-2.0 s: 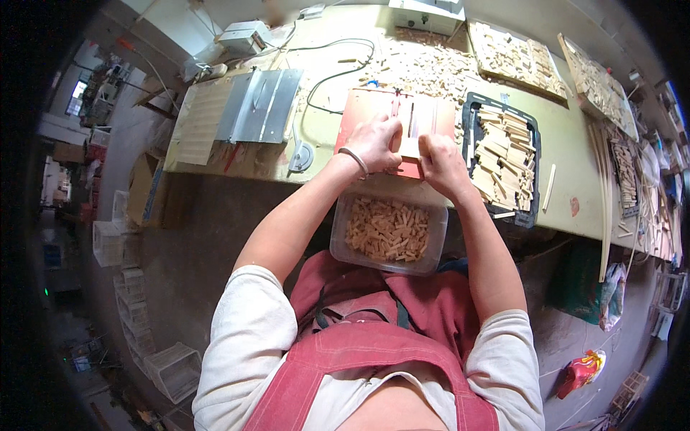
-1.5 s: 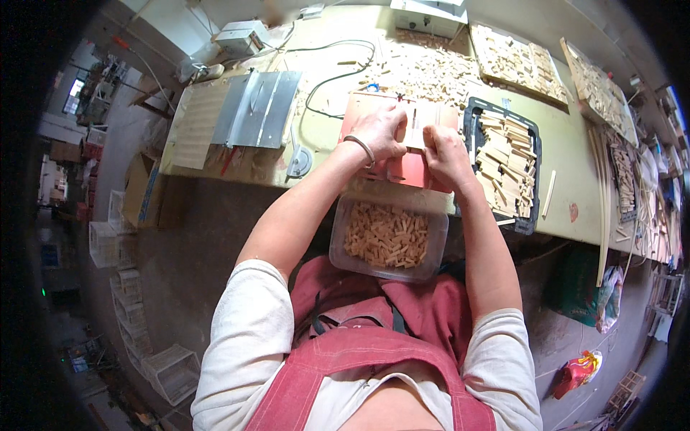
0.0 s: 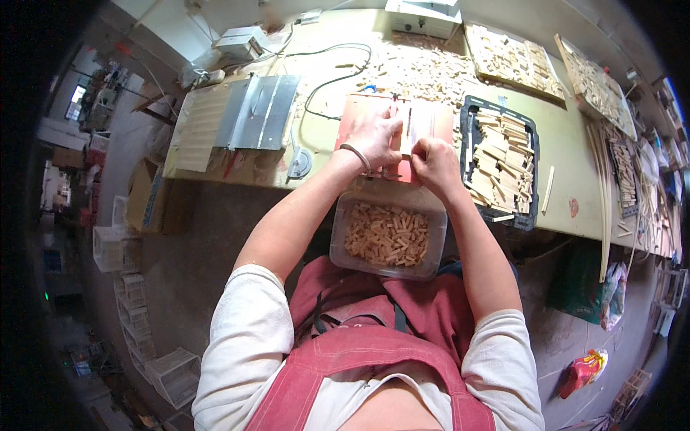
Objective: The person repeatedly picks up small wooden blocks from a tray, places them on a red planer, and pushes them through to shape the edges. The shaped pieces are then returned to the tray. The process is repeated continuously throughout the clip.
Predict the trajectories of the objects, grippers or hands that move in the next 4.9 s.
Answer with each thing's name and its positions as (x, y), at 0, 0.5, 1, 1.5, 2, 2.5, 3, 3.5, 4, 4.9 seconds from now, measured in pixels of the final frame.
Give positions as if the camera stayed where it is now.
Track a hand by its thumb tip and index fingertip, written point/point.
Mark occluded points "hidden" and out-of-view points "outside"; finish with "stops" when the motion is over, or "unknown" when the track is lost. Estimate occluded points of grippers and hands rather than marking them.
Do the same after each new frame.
bundle of short wooden strips: (405, 145) (405, 125) (392, 223) hidden hidden hidden hidden hidden hidden hidden
bundle of short wooden strips: hidden hidden hidden hidden (506, 156) (503, 154) (405, 162) (411, 162) stops
left hand: (397, 152)/(395, 134) (400, 139)/(397, 116) (382, 229)/(392, 205) (344, 267)/(345, 242) (346, 270)/(347, 246) (346, 267)/(347, 243) (377, 190)/(374, 155) (393, 171)/(396, 142) stops
right hand: (416, 155)/(417, 155) (415, 131)/(418, 132) (551, 145)/(548, 147) (498, 164)/(500, 145) (495, 164)/(500, 144) (503, 166)/(510, 148) (418, 180)/(418, 151) (399, 198)/(433, 143) (423, 194)/(435, 174) (425, 181)/(427, 173)

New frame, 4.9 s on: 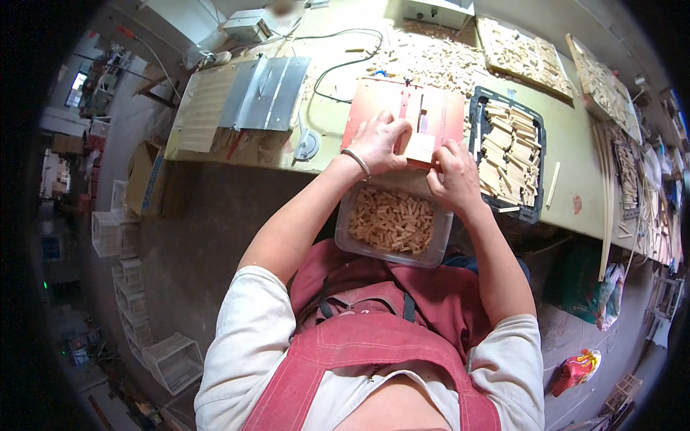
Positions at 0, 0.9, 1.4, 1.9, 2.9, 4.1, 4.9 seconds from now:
bundle of short wooden strips: (420, 148) (415, 146) (417, 139) (421, 125) (415, 150) (413, 136) (415, 110)
left hand: (401, 157)/(405, 132) (402, 158)/(403, 131) (403, 150)/(403, 123) (407, 133)/(406, 110) (398, 180)/(401, 148) (405, 148)/(404, 118) (408, 128)/(407, 99)
right hand: (434, 168)/(436, 159) (429, 159)/(430, 144) (429, 153)/(436, 146) (430, 138)/(433, 123) (431, 158)/(440, 147) (423, 147)/(424, 148) (428, 110)/(431, 111)

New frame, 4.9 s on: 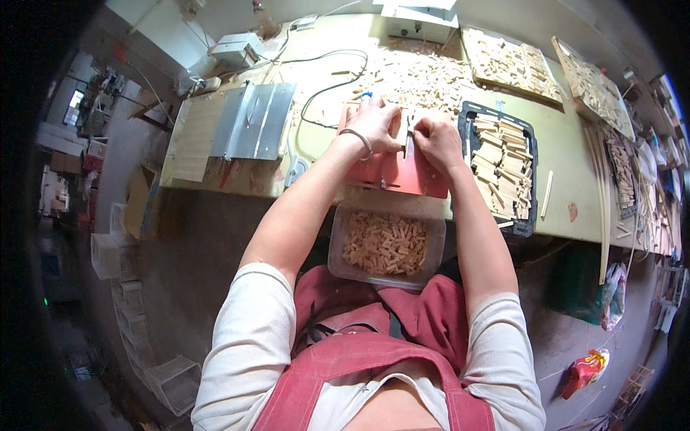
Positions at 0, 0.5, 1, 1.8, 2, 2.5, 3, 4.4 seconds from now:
bundle of short wooden strips: (403, 131) (385, 235) hidden hidden hidden hidden hidden hidden
bundle of short wooden strips: hidden hidden hidden hidden hidden hidden (490, 181) (412, 174)
left hand: (397, 151)/(394, 121) (375, 239)/(388, 212) (328, 250)/(319, 237) (326, 252)/(326, 245) (326, 250)/(326, 245) (324, 251)/(323, 245) (326, 253)/(325, 245) (382, 197)/(373, 162)
right hand: (416, 131)/(419, 132) (524, 135)/(525, 141) (497, 196)/(497, 192) (474, 184)/(483, 180) (482, 184)/(478, 178) (479, 184)/(483, 167) (479, 186)/(485, 166) (418, 210)/(442, 153)

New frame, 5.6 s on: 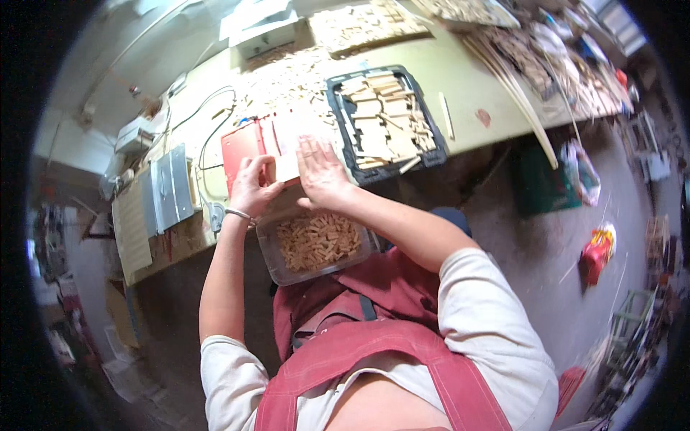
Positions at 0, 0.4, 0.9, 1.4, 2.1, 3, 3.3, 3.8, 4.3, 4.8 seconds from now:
bundle of short wooden strips: (287, 167) (285, 166) (291, 163) (294, 164) (295, 164) (291, 152) (289, 141) (289, 141) (288, 170) (287, 168)
left hand: (281, 183)/(271, 159) (277, 183)/(268, 158) (285, 183)/(275, 157) (284, 181)/(276, 158) (285, 182)/(278, 161) (281, 170)/(274, 152) (279, 158)/(272, 142) (282, 163)/(273, 142) (285, 188)/(271, 165) (289, 181)/(275, 160)
right hand: (302, 203)/(303, 147) (292, 188)/(299, 146) (306, 169)/(309, 158) (307, 171)/(306, 155) (310, 175)/(317, 169) (307, 161)/(307, 148) (301, 149)/(300, 134) (306, 145)/(303, 126) (304, 176)/(300, 162) (307, 164)/(309, 144)

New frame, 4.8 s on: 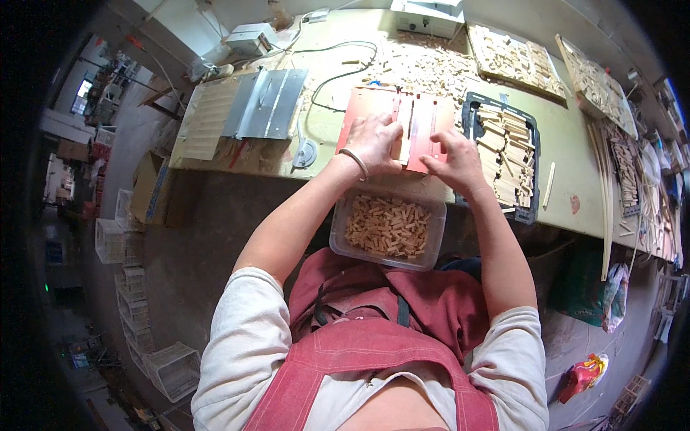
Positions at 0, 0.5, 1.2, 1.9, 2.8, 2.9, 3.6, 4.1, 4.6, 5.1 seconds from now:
bundle of short wooden strips: (402, 151) (405, 137) (404, 114) hidden hidden hidden hidden hidden hidden hidden
left hand: (398, 164)/(395, 137) (400, 153)/(398, 124) (402, 133)/(399, 108) (375, 228)/(385, 202) (357, 259)/(358, 240) (357, 259)/(358, 241) (357, 260)/(359, 244) (356, 262)/(358, 246) (357, 264)/(359, 248) (355, 258)/(358, 241)
right hand: (423, 158)/(433, 142) (478, 137)/(486, 133) (496, 138)/(503, 135) (504, 174)/(504, 174) (520, 145)/(516, 127) (519, 145)/(516, 129) (525, 140)/(521, 130) (523, 144)/(520, 137) (520, 148)/(519, 141) (528, 164)/(528, 153)

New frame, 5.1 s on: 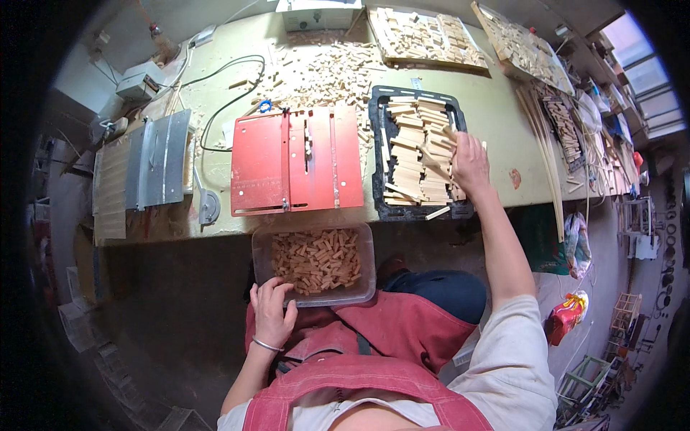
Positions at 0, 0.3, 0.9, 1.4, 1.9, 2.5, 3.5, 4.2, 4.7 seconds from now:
bundle of short wooden strips: (452, 142) (442, 172) (429, 161) (424, 161) (416, 158) (409, 156) (375, 156) (318, 182) (323, 180)
left hand: (292, 304)/(289, 287) (297, 302)/(295, 286) (294, 309)/(295, 294) (299, 309)/(298, 294) (303, 312)/(302, 297) (305, 312)/(303, 297) (281, 285)/(278, 270) (306, 202)/(295, 178) (310, 199)/(314, 184)
right hand: (455, 151)/(453, 139) (442, 178)/(440, 171) (414, 166)/(435, 152) (408, 174)/(426, 156) (407, 170)/(424, 157) (407, 167)/(413, 158) (387, 169)/(385, 159) (338, 193)/(335, 170) (342, 199)/(344, 180)

